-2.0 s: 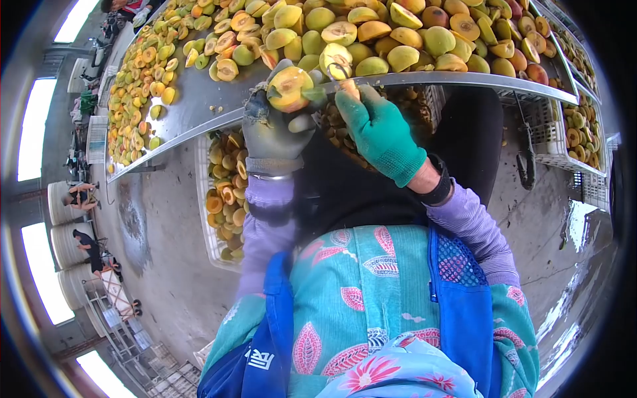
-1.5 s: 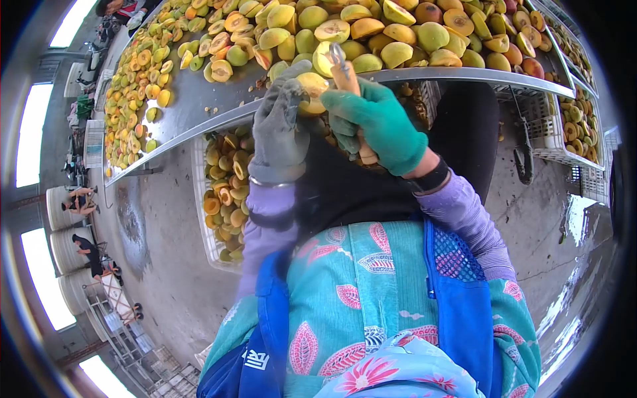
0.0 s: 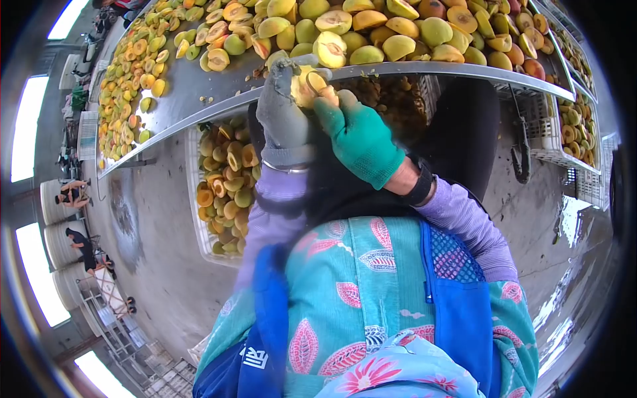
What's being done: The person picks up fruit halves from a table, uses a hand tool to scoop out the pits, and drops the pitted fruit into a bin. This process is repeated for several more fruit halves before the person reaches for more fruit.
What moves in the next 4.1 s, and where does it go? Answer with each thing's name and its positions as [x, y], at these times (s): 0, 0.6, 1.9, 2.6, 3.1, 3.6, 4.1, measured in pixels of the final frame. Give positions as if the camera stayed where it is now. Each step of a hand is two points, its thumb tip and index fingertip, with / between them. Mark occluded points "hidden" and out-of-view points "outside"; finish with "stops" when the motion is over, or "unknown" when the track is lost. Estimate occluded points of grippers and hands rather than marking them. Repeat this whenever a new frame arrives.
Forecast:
wooden-handled pitting tool: [326, 95] [328, 118] [333, 131] [334, 122] [333, 119] [362, 116] [344, 119]
peach half: [308, 87] [313, 81] [207, 207] hidden hidden hidden hidden
left hand: [278, 65]/[306, 60] [327, 68]/[337, 72] [203, 199]/[197, 194] [191, 138]/[188, 144] [170, 162]/[177, 156] [196, 129]/[194, 133] [189, 163]/[192, 160]
right hand: [319, 103]/[333, 113] [317, 114]/[317, 133] [335, 109]/[328, 135] [329, 101]/[331, 124] [327, 96]/[329, 118] [358, 93]/[360, 118] [338, 94]/[339, 118]

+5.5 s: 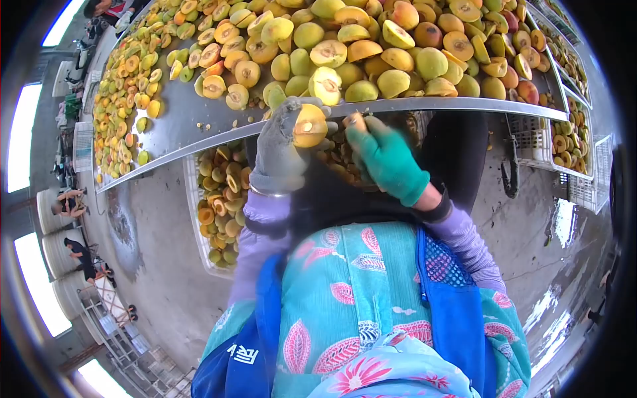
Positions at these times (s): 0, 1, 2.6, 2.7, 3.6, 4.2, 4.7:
wooden-handled pitting tool: [355, 123] [351, 129] [328, 157] [324, 159] [290, 123] [307, 129] [313, 134]
peach half: [309, 125] [310, 121] [328, 112] [323, 114] hidden hidden hidden
peach half: [237, 97] [237, 97] [237, 97] [237, 97] [278, 116] [300, 112] [316, 98]
left hand: [320, 115]/[321, 107] [318, 120]/[315, 99] [315, 90]/[334, 94] [306, 93]/[329, 98] [267, 102]/[275, 92] [274, 90]/[295, 91] [313, 67]/[330, 80]
right hand: [351, 126]/[349, 140] [339, 137]/[354, 134] [327, 132]/[317, 156] [323, 135]/[313, 158] [288, 135]/[307, 133] [302, 140]/[316, 137] [303, 115]/[298, 142]

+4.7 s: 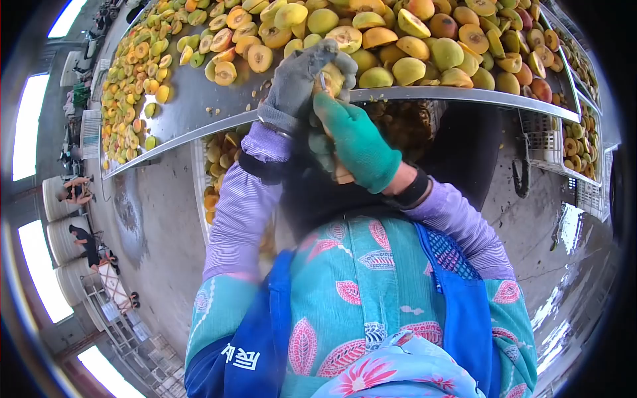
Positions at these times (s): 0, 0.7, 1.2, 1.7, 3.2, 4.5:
wooden-handled pitting tool: [326, 114] [349, 142] [321, 100] [300, 107] [364, 143] [310, 104]
peach half: [330, 80] [234, 164] hidden hidden hidden hidden
peach half: [225, 73] [225, 73] [231, 81] [283, 96] hidden hidden
peach half: [260, 58] [260, 58] [260, 58] [260, 58] [260, 58] [315, 87]
left hand: [328, 48]/[345, 63] [228, 138]/[233, 131] [240, 83]/[236, 72] [291, 89]/[287, 73] [219, 117]/[213, 115] [307, 68]/[323, 66]
right hand: [317, 95]/[311, 123] [344, 120]/[342, 146] [316, 108]/[325, 117] [299, 119]/[313, 118] [359, 113]/[352, 139] [315, 103]/[306, 133]

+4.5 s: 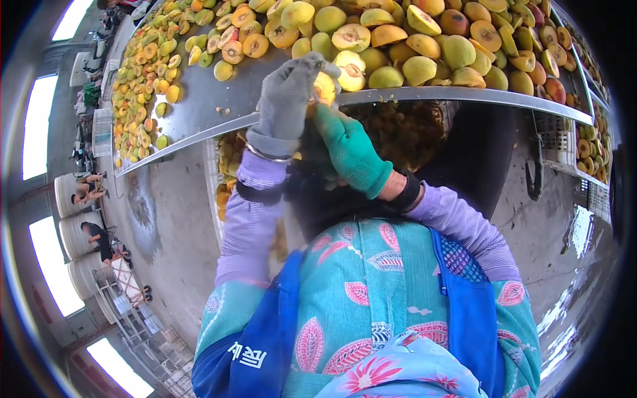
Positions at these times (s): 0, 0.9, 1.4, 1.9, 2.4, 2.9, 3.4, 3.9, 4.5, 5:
wooden-handled pitting tool: [317, 107] [327, 133] [363, 140] [326, 99] [312, 112] [329, 141] [365, 146] [291, 90] [307, 109] [319, 117]
peach half: [224, 71] [224, 71] [224, 71] [237, 77] [302, 97] [323, 97] hidden hidden hidden hidden
peach half: [255, 46] [255, 46] [255, 46] [255, 46] [255, 46] [255, 46] [255, 46] [271, 78] [295, 98] [317, 97]
left hand: [312, 71]/[329, 68] [289, 63]/[327, 68] [214, 137]/[215, 138] [230, 76]/[242, 64] [281, 81]/[298, 72] [309, 64]/[338, 80] [225, 89]/[218, 87] [267, 84]/[259, 65] [260, 79]/[294, 72] [303, 70]/[319, 74]
right hand: [321, 107]/[314, 137] [325, 103]/[322, 138] [355, 111]/[351, 142] [319, 108]/[326, 122] [308, 122]/[316, 127] [325, 110]/[314, 144] [361, 116]/[353, 141] [294, 101]/[308, 100] [303, 120]/[319, 120] [316, 116]/[319, 142]

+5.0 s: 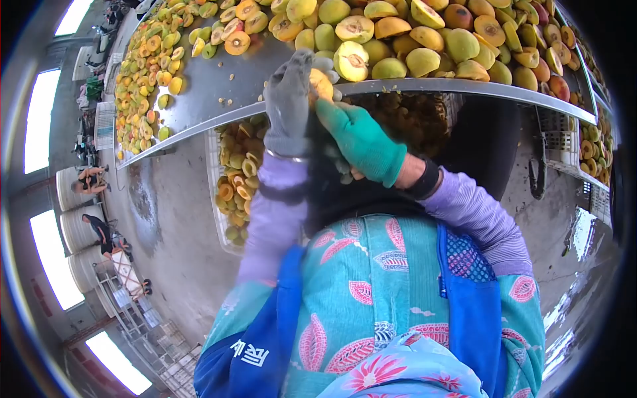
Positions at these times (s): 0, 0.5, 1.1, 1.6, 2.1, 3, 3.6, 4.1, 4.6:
wooden-handled pitting tool: [320, 104] [333, 99] [346, 106] [383, 121] [307, 74] [331, 86] [336, 116] [329, 124] [358, 142]
peach half: [320, 86] [339, 76] [335, 65] hidden hidden hidden hidden hidden hidden
peach half: [237, 43] [237, 43] [237, 43] [235, 42] [289, 67] [325, 64] [336, 72] [315, 78] [254, 126]
left hand: [305, 58]/[321, 63] [344, 57]/[350, 52] [313, 43]/[341, 48] [232, 45]/[219, 42] [286, 58]/[280, 48] [309, 43]/[323, 49] [325, 40]/[341, 56] [297, 48]/[323, 62] [263, 109]/[272, 106]
right hand: [318, 103]/[320, 130] [333, 83]/[329, 117] [345, 74]/[342, 100] [385, 93]/[369, 120] [306, 83]/[322, 90] [323, 90]/[320, 106] [331, 86]/[325, 119] [326, 97]/[323, 128] [362, 102]/[361, 136]

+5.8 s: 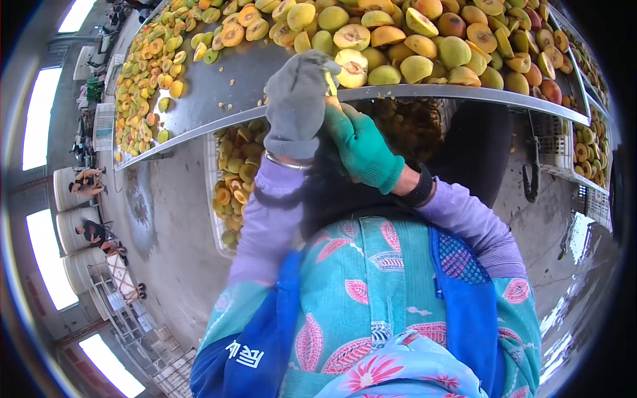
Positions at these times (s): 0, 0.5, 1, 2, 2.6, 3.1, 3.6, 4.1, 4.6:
wooden-handled pitting tool: [333, 103] [342, 130] [378, 120] [340, 92] [328, 106] [338, 110] [343, 111] [337, 114] [376, 120]
peach half: hidden hidden hidden [312, 80] [319, 90] [338, 94] [346, 91] [337, 69] hidden
left hand: [312, 60]/[325, 62] [337, 56]/[352, 75] [255, 97]/[252, 90] [297, 65]/[316, 67] [299, 71]/[320, 73] [321, 58]/[337, 69] [343, 81]/[353, 69] [339, 55]/[347, 57] [278, 79]/[274, 67]
right hand: [325, 105]/[319, 126] [341, 98]/[333, 129] [374, 91]/[365, 110] [337, 92]/[344, 98] [322, 114]/[325, 114] [338, 104]/[330, 133] [338, 95]/[329, 132] [336, 82]/[321, 113] [381, 86]/[366, 107]

